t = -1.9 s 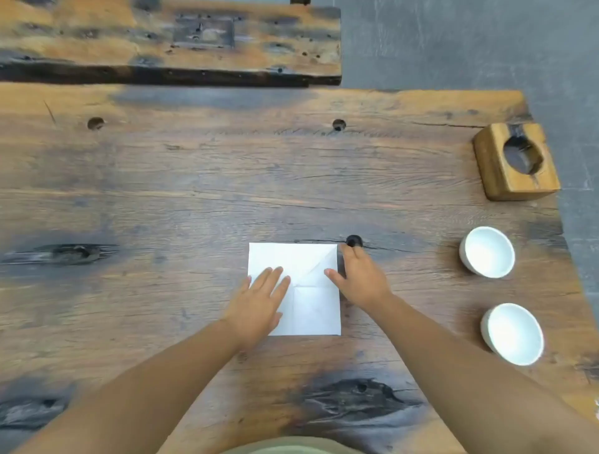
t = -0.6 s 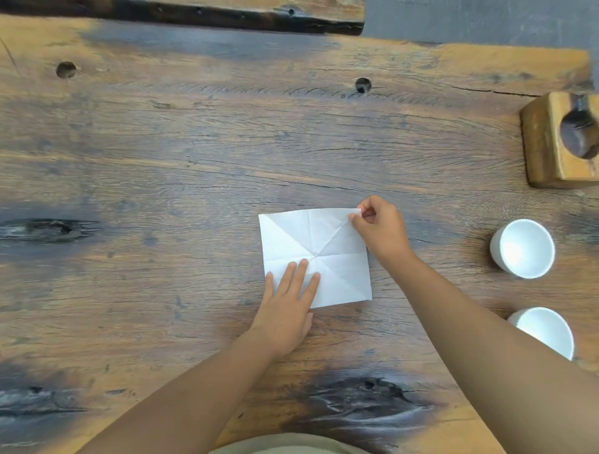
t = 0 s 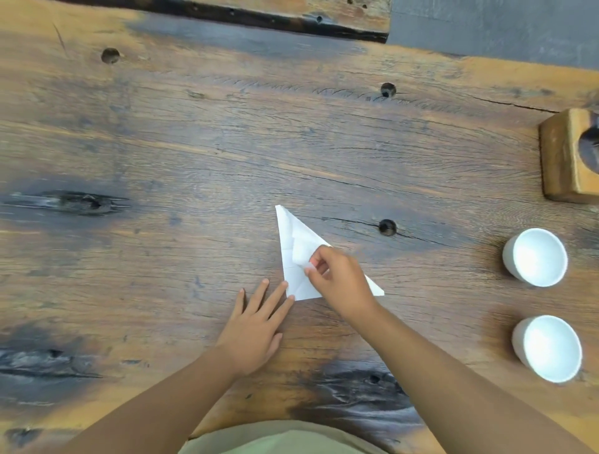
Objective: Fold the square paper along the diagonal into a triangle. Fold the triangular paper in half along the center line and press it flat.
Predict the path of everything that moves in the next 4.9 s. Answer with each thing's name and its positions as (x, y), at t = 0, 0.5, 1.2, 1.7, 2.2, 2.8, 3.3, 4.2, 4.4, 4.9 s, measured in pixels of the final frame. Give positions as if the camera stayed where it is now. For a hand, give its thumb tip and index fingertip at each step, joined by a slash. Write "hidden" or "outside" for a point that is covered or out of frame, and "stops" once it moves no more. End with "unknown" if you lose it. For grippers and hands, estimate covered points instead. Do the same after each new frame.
white folding paper: (307, 260) (313, 261) (321, 272) (322, 274) (328, 273) (325, 275) (329, 273) (323, 273) stops
left hand: (280, 334)/(289, 296) (279, 340)/(286, 301) (301, 314)/(304, 297) (315, 294)/(317, 258) (320, 293)/(319, 259) (321, 291)/(320, 259) (321, 290)/(320, 258) (313, 286)/(315, 253) (294, 287)/(290, 254) (280, 280)/(269, 247)
right hand: (308, 269)/(313, 271) (293, 296)/(298, 282) (344, 283)/(337, 257) (330, 285)/(326, 253) (372, 289)/(378, 258) (321, 286)/(329, 253) (367, 285)/(375, 255) (326, 284)/(331, 252) stops

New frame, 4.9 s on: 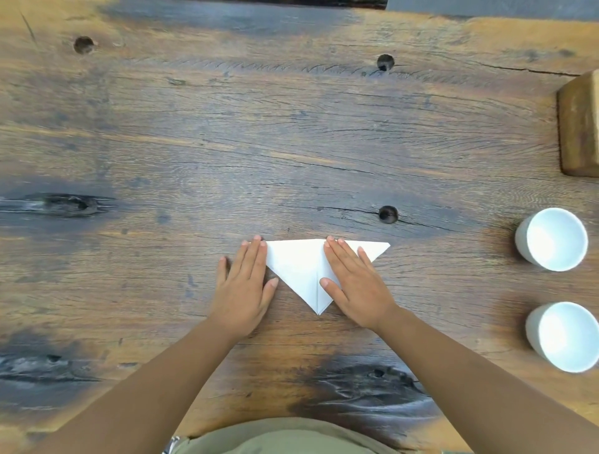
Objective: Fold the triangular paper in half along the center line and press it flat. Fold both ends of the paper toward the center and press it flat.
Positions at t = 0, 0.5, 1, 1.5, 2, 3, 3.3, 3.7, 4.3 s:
white folding paper: (314, 266) (320, 267) (315, 267) (318, 266) (319, 269) (344, 263) (353, 253) (325, 267) (327, 261)
left hand: (274, 276)/(261, 242) (317, 278)/(314, 243) (272, 278)/(266, 245) (270, 280)/(266, 247) (275, 286)/(271, 254) (310, 301)/(309, 272) (318, 298)/(316, 271) (289, 312)/(290, 280) (277, 322)/(278, 288)
right hand: (324, 277)/(328, 243) (324, 277)/(327, 243) (325, 276)/(327, 242) (356, 260)/(362, 229) (370, 252)/(379, 246) (376, 216)/(376, 215) (366, 198)/(371, 202) (328, 240)/(329, 244) (300, 263)/(300, 265)

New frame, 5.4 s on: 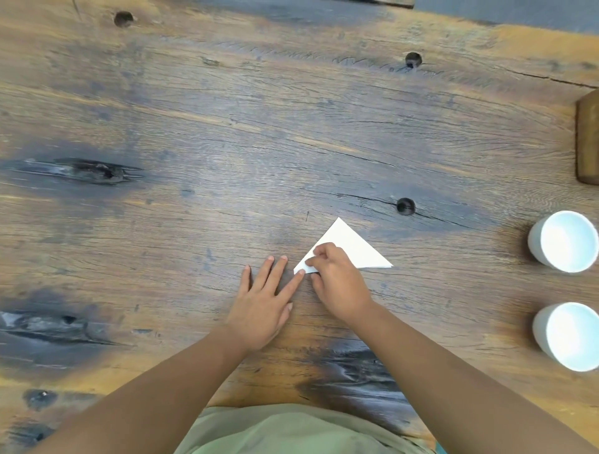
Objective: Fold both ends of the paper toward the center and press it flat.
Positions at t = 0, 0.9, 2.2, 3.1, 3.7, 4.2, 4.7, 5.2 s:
white folding paper: (343, 249) (332, 254) (330, 268) (335, 267) (339, 266) (336, 265) (337, 262) (330, 261)
left hand: (289, 304)/(296, 271) (289, 299)/(290, 267) (319, 283)/(322, 249) (318, 280)/(323, 248) (318, 279)/(323, 248) (321, 278)/(326, 248) (325, 276)/(328, 248) (300, 290)/(304, 258)
right hand: (314, 274)/(308, 261) (358, 261)/(370, 253) (343, 279)/(331, 243) (352, 275)/(344, 240) (383, 286)/(380, 249) (360, 287)/(346, 255) (355, 272)/(342, 239) (356, 268)/(341, 233)

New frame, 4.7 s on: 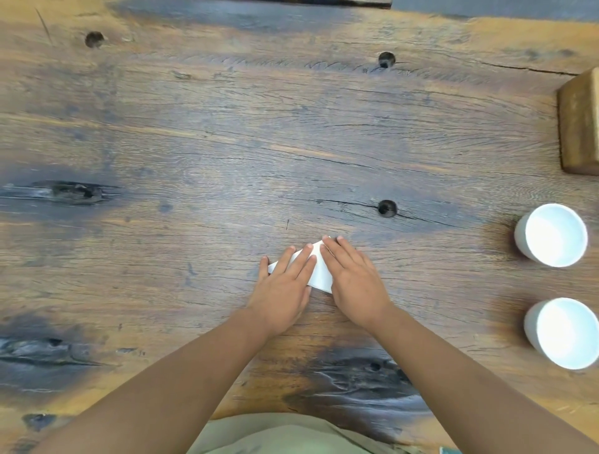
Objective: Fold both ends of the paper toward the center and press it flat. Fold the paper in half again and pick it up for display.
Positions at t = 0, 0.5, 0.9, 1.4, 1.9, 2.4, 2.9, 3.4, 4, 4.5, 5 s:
white folding paper: (319, 270) (312, 268) (311, 271) (313, 268) (315, 265) (293, 275) (288, 273) (289, 269) (299, 265) (307, 271) (310, 265)
left hand: (308, 285)/(310, 255) (283, 300)/(286, 267) (279, 315)/(281, 282) (293, 297)/(295, 271) (301, 299)/(307, 269) (272, 318)/(277, 285) (253, 330)/(265, 291) (272, 332)/(291, 291) (306, 323)/(310, 280) (289, 321)/(305, 283) (297, 299)/(299, 273)
right hand: (338, 279)/(323, 245) (340, 274)/(322, 239) (333, 268)/(344, 252) (331, 269)/(345, 254) (331, 269)/(332, 266) (292, 292)/(295, 260) (300, 300)/(290, 270) (310, 290)/(291, 267) (333, 284)/(328, 269) (329, 281)/(330, 271) (331, 254)/(338, 245)

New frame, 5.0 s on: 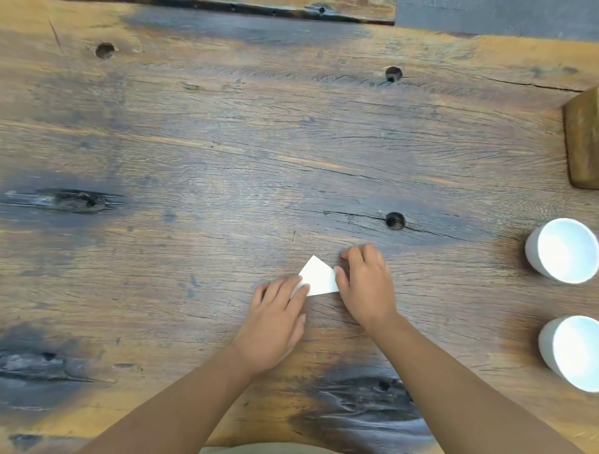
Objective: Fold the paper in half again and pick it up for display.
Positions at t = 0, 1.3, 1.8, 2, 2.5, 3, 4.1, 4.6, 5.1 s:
white folding paper: (317, 278) (320, 285) (320, 283) (323, 282) (322, 285) (326, 289) hidden hidden hidden
left hand: (304, 314)/(306, 286) (298, 260)/(286, 232) (296, 262)/(286, 234) (303, 272)/(295, 254) (312, 284)/(304, 273) (304, 285)/(307, 291) unknown
right hand: (339, 267)/(345, 257) (334, 245)/(342, 219) (337, 242)/(341, 219) (345, 251)/(345, 242) (332, 281)/(337, 275) (342, 286)/(349, 274) unknown

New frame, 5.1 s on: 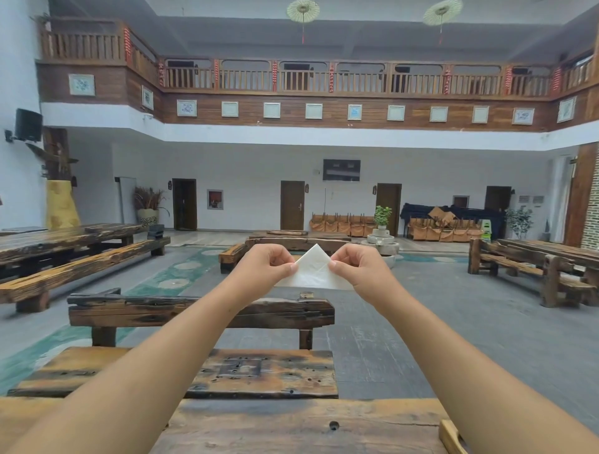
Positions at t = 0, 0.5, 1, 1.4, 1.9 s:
white folding paper: (314, 271) (333, 296) (423, 372) (460, 438) outside
left hand: (298, 264)/(297, 268) (319, 290)/(318, 294) (406, 367)/(404, 370) (442, 434)/(441, 434) outside
right hand: (329, 261)/(329, 266) (347, 288)/(347, 294) (438, 367)/(440, 369) (475, 435)/(480, 434) outside

